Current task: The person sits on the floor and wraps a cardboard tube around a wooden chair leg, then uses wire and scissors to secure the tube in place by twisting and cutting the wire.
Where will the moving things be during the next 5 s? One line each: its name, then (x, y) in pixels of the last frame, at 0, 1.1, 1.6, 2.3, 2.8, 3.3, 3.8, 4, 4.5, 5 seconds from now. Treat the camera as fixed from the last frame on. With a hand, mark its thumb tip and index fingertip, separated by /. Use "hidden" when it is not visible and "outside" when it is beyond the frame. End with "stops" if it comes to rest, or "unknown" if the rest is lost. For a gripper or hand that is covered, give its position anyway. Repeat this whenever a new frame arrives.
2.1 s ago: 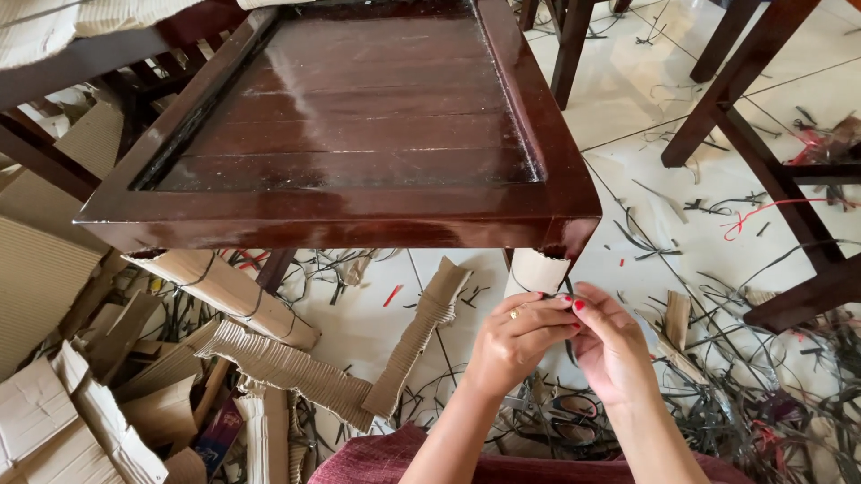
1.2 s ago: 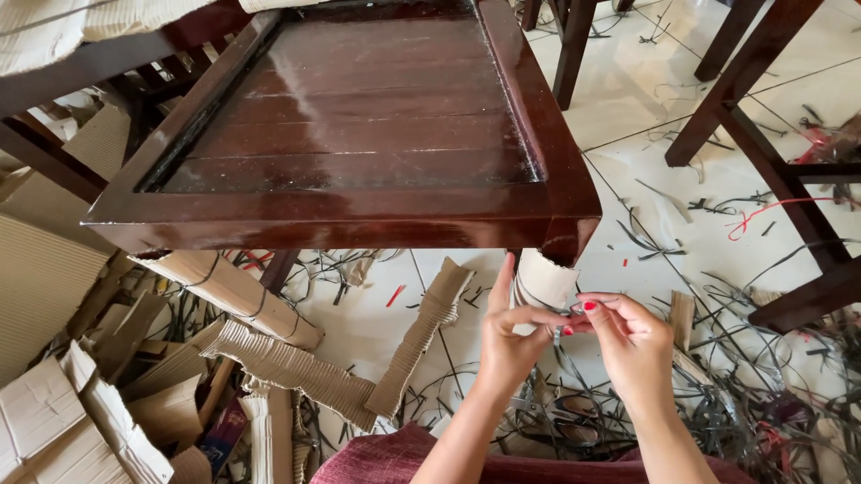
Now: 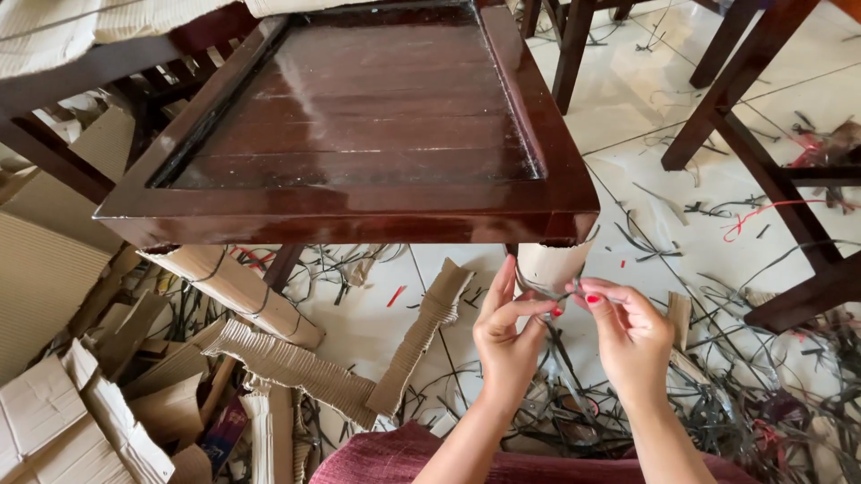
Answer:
long black tie strip: (562, 298) (544, 283) (553, 290) (555, 298) (556, 298) (552, 296) (550, 293) (551, 291) (556, 301) (549, 292)
left hand: (544, 311)/(551, 302) (506, 303)/(513, 296) (546, 292)/(548, 297) (551, 297)/(549, 290) (556, 291)/(554, 291) (546, 295)/(551, 297) (542, 298)/(548, 302) (548, 291)/(542, 286) (544, 301)/(546, 302) (512, 300)/(517, 306)
right hand: (590, 298)/(585, 291) (591, 286)/(585, 292) (566, 290)/(565, 294) (562, 309)/(561, 304) (546, 301)/(554, 297) (559, 303)/(549, 305) (562, 305)/(556, 296) (568, 296)/(558, 304) (567, 305)/(570, 302) (586, 313)/(577, 313)

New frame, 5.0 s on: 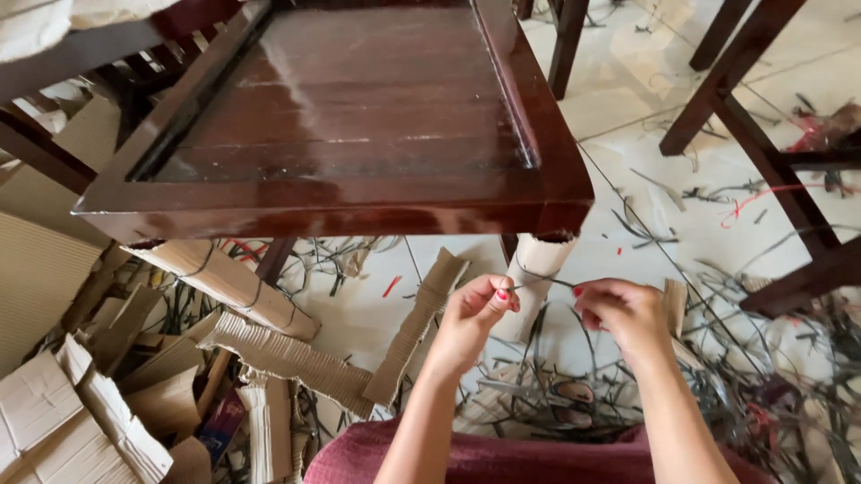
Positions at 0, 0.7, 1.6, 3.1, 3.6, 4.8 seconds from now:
black-handled scissors: (549, 395) (549, 395) (646, 393) (596, 343) (578, 330) (522, 400)
long black tie strip: (543, 280) (522, 337) (521, 324) (517, 338) stops
left hand: (506, 288)/(511, 295) (510, 327)/(512, 329) (507, 333)/(516, 333) (507, 349)/(517, 363) (501, 348)/(514, 359) (504, 329)/(500, 325)
right hand: (581, 300)/(571, 301) (578, 375)/(571, 379) (663, 400)/(640, 386) (619, 333)/(588, 334) (600, 357)/(597, 366) (540, 357)/(532, 349)

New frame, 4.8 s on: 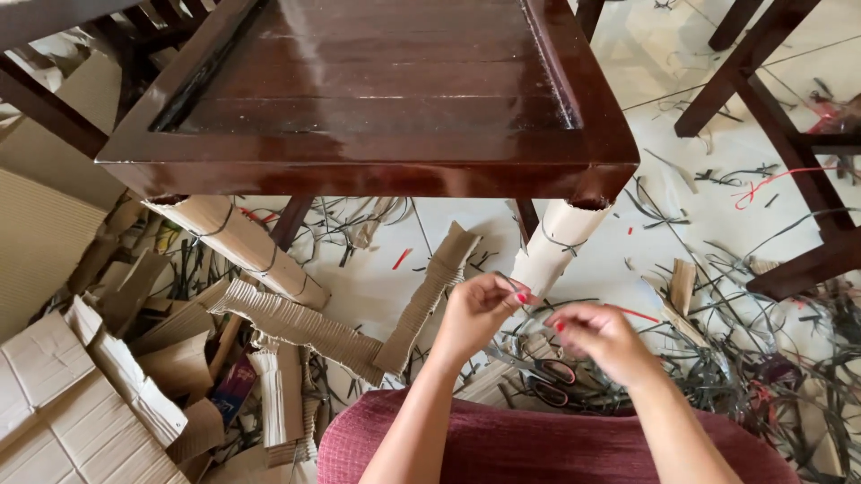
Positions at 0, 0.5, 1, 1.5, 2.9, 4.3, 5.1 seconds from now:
long black tie strip: (538, 312) (593, 276) (598, 227) (571, 252) (559, 300) (549, 303) (546, 301)
left hand: (530, 298)/(525, 294) (516, 284)/(516, 278) (486, 255)/(490, 250) (506, 257)/(506, 238) (526, 297)/(550, 294) (544, 308)/(539, 290) (533, 306)/(532, 273)
right hand: (559, 328)/(551, 320) (677, 286)/(670, 276) (654, 244)/(656, 233) (578, 246)/(574, 245) (584, 313)/(572, 303) (556, 308)/(557, 313) (550, 302)/(540, 302)

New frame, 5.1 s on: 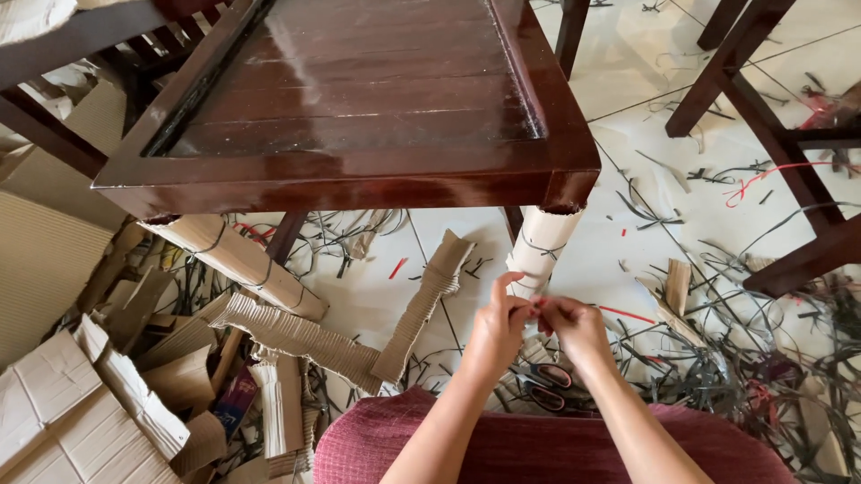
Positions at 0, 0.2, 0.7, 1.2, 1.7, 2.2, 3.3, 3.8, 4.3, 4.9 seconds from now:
long black tie strip: (535, 307) (537, 307) (532, 285) (541, 295) (535, 302) (548, 284) (535, 295) stops
left hand: (522, 311)/(520, 279) (509, 308)/(515, 277) (482, 300)/(497, 299) (506, 329)/(517, 329) (525, 288)/(533, 290) (523, 285)/(533, 287) (541, 286)/(546, 286) (542, 294)/(536, 288) (541, 297)/(541, 298) (537, 305)/(536, 287)
right hand: (541, 307)/(531, 308) (560, 308)/(551, 310) (580, 277)/(575, 279) (565, 301)/(564, 306) (539, 308)/(539, 311) (581, 295)/(582, 307) (535, 299)/(539, 300) (542, 298)/(543, 299) (545, 297)/(545, 290) (538, 303)/(550, 286)

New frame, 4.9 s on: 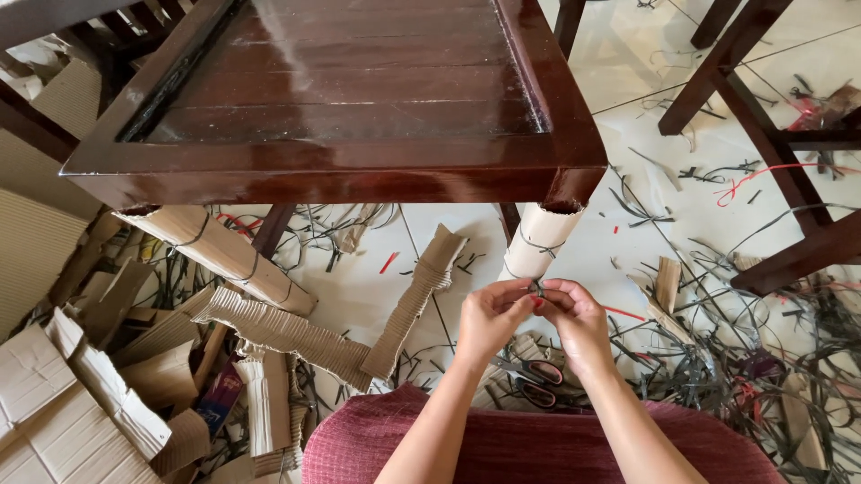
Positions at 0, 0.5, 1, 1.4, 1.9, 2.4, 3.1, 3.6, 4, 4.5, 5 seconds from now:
black-handled scissors: (525, 375) (525, 375) (525, 375) (523, 373) (542, 362) (579, 346) (547, 364) (512, 376) (517, 383) stops
long black tie strip: (535, 289) (530, 281) (521, 299) (510, 294) (502, 295) (503, 297) (487, 297) (489, 297) (499, 306) (587, 282) (559, 261)
left hand: (533, 302)/(531, 284) (494, 280)/(498, 281) (512, 299)/(511, 300) (510, 301)/(499, 299) (493, 305)/(502, 298) (491, 310)/(500, 304) (485, 308)/(495, 288) (491, 293)/(489, 270) (482, 291)/(479, 271) (457, 296)/(447, 270) (480, 269)/(477, 248)
right hand: (532, 299)/(544, 282) (566, 293)/(559, 288) (522, 338)/(519, 327) (534, 362)/(530, 361) (558, 377)/(566, 358) (580, 354)/(562, 347) (548, 377)/(556, 382) (521, 374)/(515, 364) (533, 329)/(526, 320) (626, 294)/(623, 288) (562, 260)/(560, 256)

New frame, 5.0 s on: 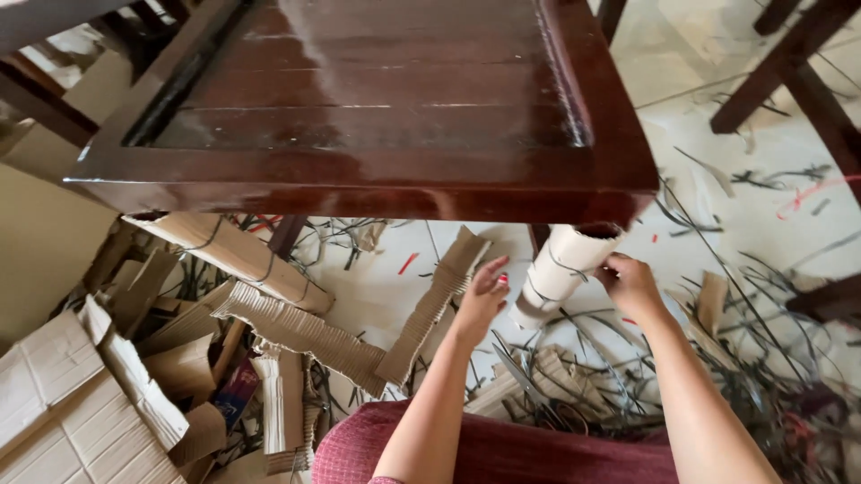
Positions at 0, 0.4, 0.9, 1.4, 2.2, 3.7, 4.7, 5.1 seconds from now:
long black tie strip: (592, 272) (569, 273) (538, 296) (552, 328) (533, 319) (538, 315) (555, 328) (546, 331)
left hand: (505, 278)/(503, 255) (499, 269)/(497, 255) (469, 299)/(460, 297) (542, 332)/(549, 328) (534, 328)/(528, 308) (502, 319)/(502, 323) (550, 327)/(555, 327) (547, 331)/(543, 332)
right hand: (596, 271)/(593, 266) (588, 281)/(583, 280) (576, 318)/(573, 316) (555, 347)/(551, 347) (531, 344)/(534, 346) (577, 313)/(573, 314) (557, 343)/(558, 336) (546, 343)/(548, 331)

